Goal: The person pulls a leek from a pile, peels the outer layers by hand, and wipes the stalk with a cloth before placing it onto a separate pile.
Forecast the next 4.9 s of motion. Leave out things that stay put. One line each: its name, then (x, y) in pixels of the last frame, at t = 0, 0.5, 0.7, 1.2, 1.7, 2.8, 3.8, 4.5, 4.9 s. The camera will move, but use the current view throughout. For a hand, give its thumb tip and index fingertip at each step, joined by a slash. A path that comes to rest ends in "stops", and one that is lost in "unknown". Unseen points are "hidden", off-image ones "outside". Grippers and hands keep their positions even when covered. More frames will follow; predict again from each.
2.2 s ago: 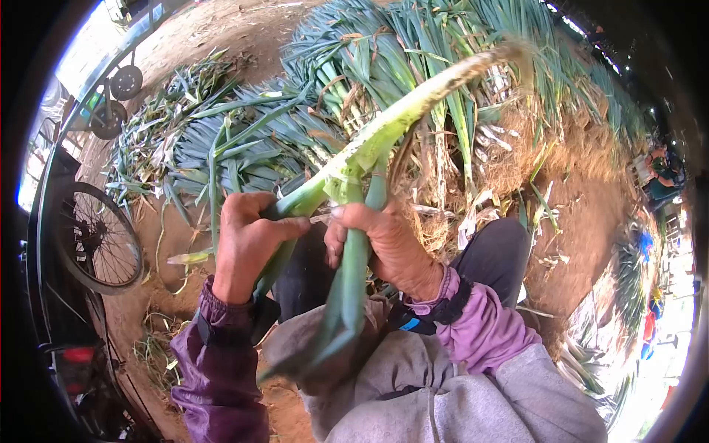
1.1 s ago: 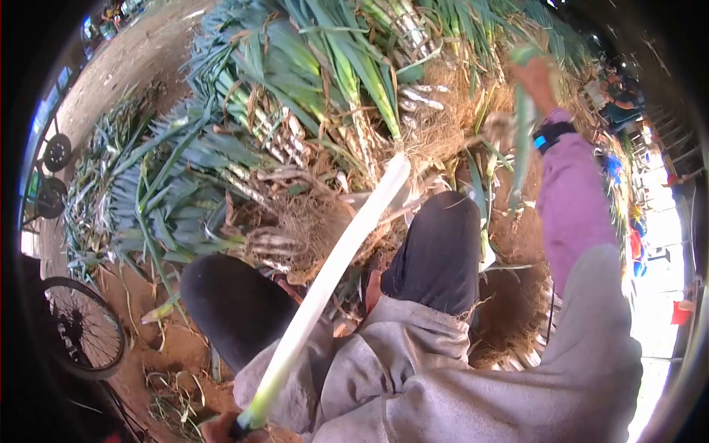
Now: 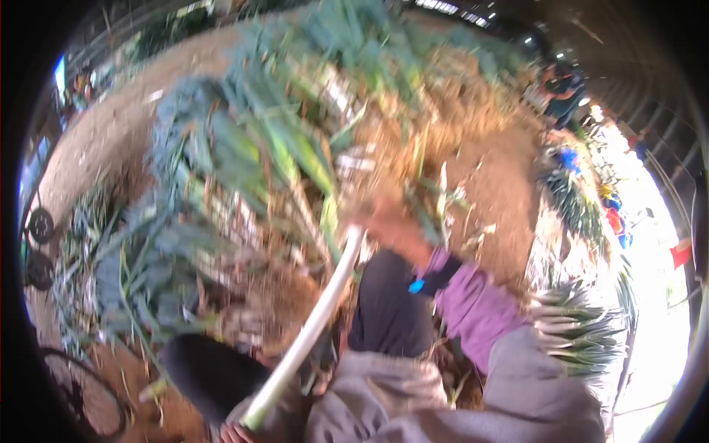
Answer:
long leek with white stalk: (305, 341) (318, 331) (324, 327) (288, 331) (271, 333) (266, 332) (273, 334) (280, 331) (285, 331)

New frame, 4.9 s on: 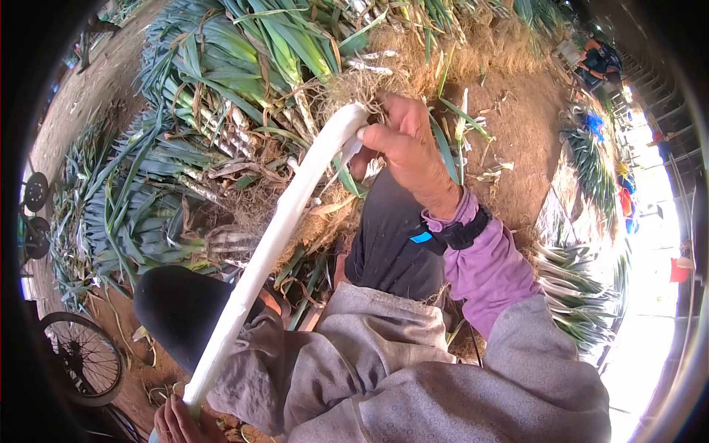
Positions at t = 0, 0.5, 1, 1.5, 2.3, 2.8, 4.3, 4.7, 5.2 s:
long leek with white stalk: (257, 268) (274, 270) (284, 273) (284, 273) (288, 267) (287, 268) (239, 298) (276, 245) (257, 254)
left hand: (191, 402)/(173, 392) (200, 416)/(181, 399) (205, 418)/(199, 399) (203, 405)/(202, 388) (199, 394)/(200, 374) (199, 386)/(202, 365) (183, 356)/(176, 337) (191, 331)/(182, 332) (179, 338)/(172, 336)
right hand: (365, 131)/(353, 123) (359, 133)/(349, 118) (356, 152)/(347, 125) (357, 173)/(345, 137) (361, 159)/(355, 146) (376, 155)/(362, 153) (391, 154)/(371, 137) (404, 143)/(388, 147) (384, 136)/(374, 139)

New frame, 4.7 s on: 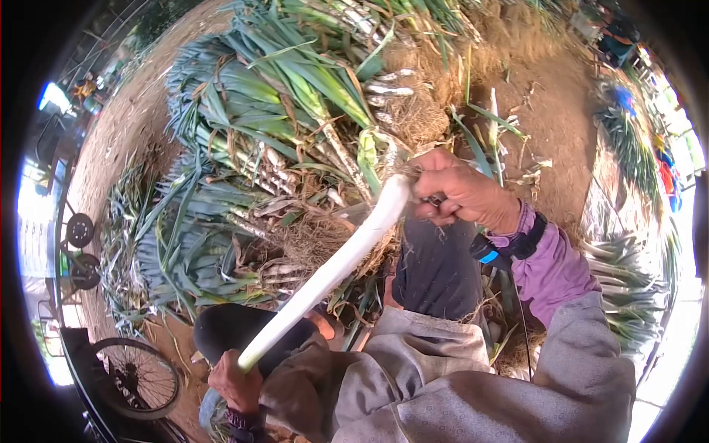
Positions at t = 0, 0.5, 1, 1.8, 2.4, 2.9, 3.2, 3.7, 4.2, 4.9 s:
long leek with white stalk: (312, 290) (297, 299) (240, 367) (234, 381) (237, 380) (242, 388) (249, 380) (275, 360) (284, 343) (273, 332)
thin white strip of leek skin: hidden hidden hidden hidden hidden (401, 275) (389, 291) (410, 298) (415, 282) (359, 281)
left hand: (246, 358)/(238, 359) (236, 364)/(230, 363) (198, 384)/(192, 390) (197, 394)/(192, 400) (201, 403)/(196, 407) (210, 408)/(201, 409) (212, 407)/(209, 406) (215, 407)/(206, 400) (217, 398)/(211, 394) (231, 394)/(223, 393)
right hand: (413, 191)/(400, 195) (389, 194)/(386, 191) (380, 221)/(364, 191) (384, 234)/(364, 197) (381, 244)/(369, 206) (369, 235)/(354, 212) (360, 263)/(344, 244) (379, 269)/(352, 257) (384, 254)/(364, 218) (364, 263)/(348, 223)

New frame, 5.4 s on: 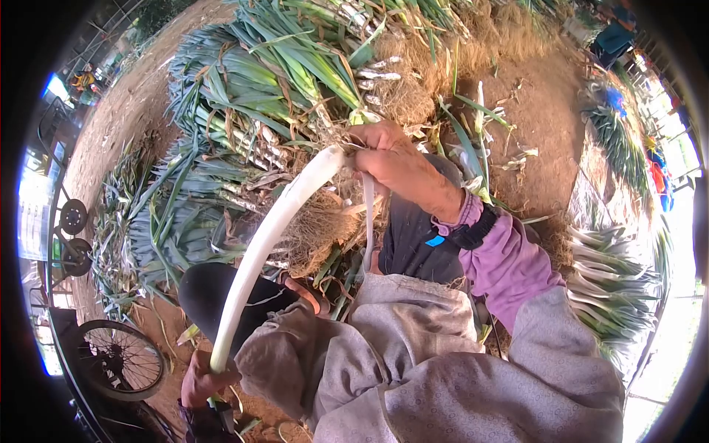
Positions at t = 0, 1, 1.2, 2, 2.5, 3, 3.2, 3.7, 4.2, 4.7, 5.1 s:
long leek with white stalk: (251, 264) (255, 270) (255, 265) (229, 285) (239, 264) (235, 266) (232, 270) (220, 285) (209, 314) (232, 314) (236, 312)
grey-brown wiping cloth: (277, 357) (277, 357) (277, 357) (277, 357) (277, 357) (277, 357) (279, 345) (207, 294) (259, 250) (285, 247) (300, 247)
thin white strip of leek skin: (369, 221) hidden hidden hidden hidden (329, 318) (286, 344) hidden hidden hidden hidden
left hand: (236, 378)/(235, 373) (232, 364)/(224, 359) (234, 366)/(232, 363) (223, 358)/(222, 355) (254, 305)/(239, 290) (338, 357)/(339, 338) (276, 356)/(254, 338) (182, 312)/(172, 307) (322, 201)/(300, 171) (329, 248)/(304, 213) (333, 224)/(310, 191)
right hand: (351, 157)/(343, 161) (354, 165)/(372, 170) (356, 157)/(365, 167) (339, 151)/(327, 155) (362, 139)/(367, 135) (363, 135)/(364, 140) (358, 136)/(356, 136) (378, 142)/(374, 133) (361, 135)/(364, 134) (387, 152)/(382, 144) (366, 178)/(372, 157)

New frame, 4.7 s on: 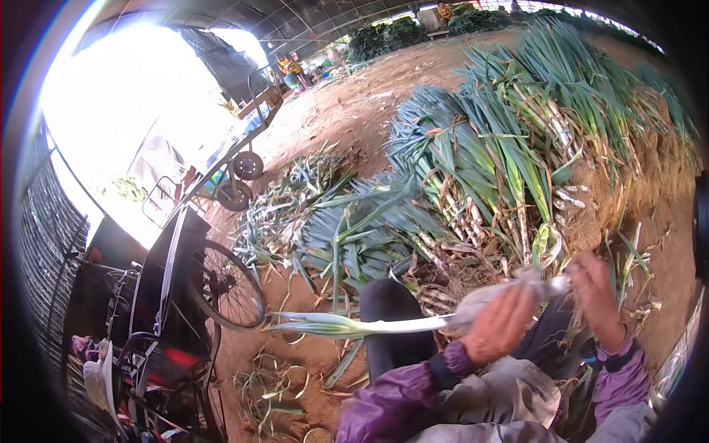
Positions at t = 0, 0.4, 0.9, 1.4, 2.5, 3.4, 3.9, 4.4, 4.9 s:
long leek with white stalk: (438, 322) (445, 322) (465, 326) (444, 323) (437, 314) (447, 309) (448, 318) (418, 341) (432, 326)
grey-brown wiping cloth: (487, 301) (496, 304) (514, 302) (487, 303) (477, 301) (407, 300) (389, 307) (356, 318) (343, 295)
left hand: (525, 311)/(529, 284) (529, 299)/(529, 274) (550, 293)/(551, 269) (511, 308)/(509, 295) (519, 305)/(524, 285) (393, 324)/(387, 308) (388, 327)/(381, 312) (346, 333)/(338, 323) (325, 310)/(325, 311)
right hand: (576, 270)/(573, 263) (561, 279)/(567, 269) (562, 283)/(575, 287) (571, 267)/(562, 289) (556, 296)/(555, 311) (627, 277)/(625, 271) (610, 314)/(616, 309) (604, 365)/(606, 348) (617, 347)/(615, 323)

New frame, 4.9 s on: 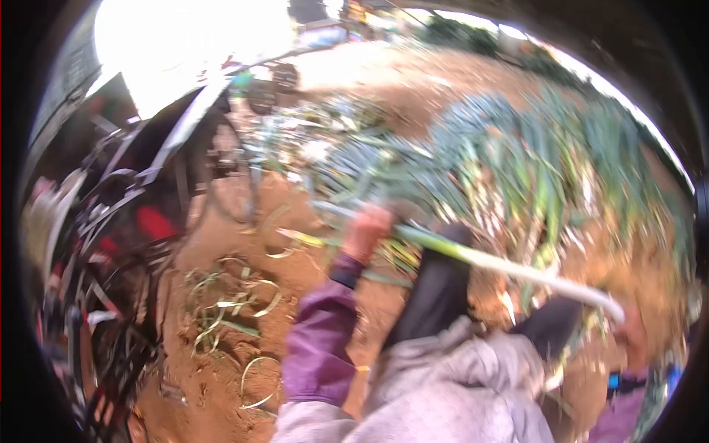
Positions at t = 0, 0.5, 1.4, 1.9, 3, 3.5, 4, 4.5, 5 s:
long leek with white stalk: (493, 262) (509, 277) (492, 277) (516, 272) (624, 332) hidden outside hidden hidden
grey-brown wiping cloth: (399, 213) (480, 261) (391, 259) hidden hidden hidden hidden hidden hidden
left hand: (373, 220)/(373, 220) (484, 287)/(497, 266) (392, 270)/(385, 257) (478, 263)/(493, 244) (616, 254)/(625, 259) (620, 253)/(633, 254) (477, 204)/(488, 197) (459, 213)/(459, 205) (429, 206)/(425, 202)
right hand: (612, 331)/(610, 317) (601, 334)/(594, 339) (595, 336)/(584, 342) (593, 334)/(586, 338) (552, 366)/(548, 372) outside outside (570, 342)/(571, 348) (531, 249)/(535, 254)

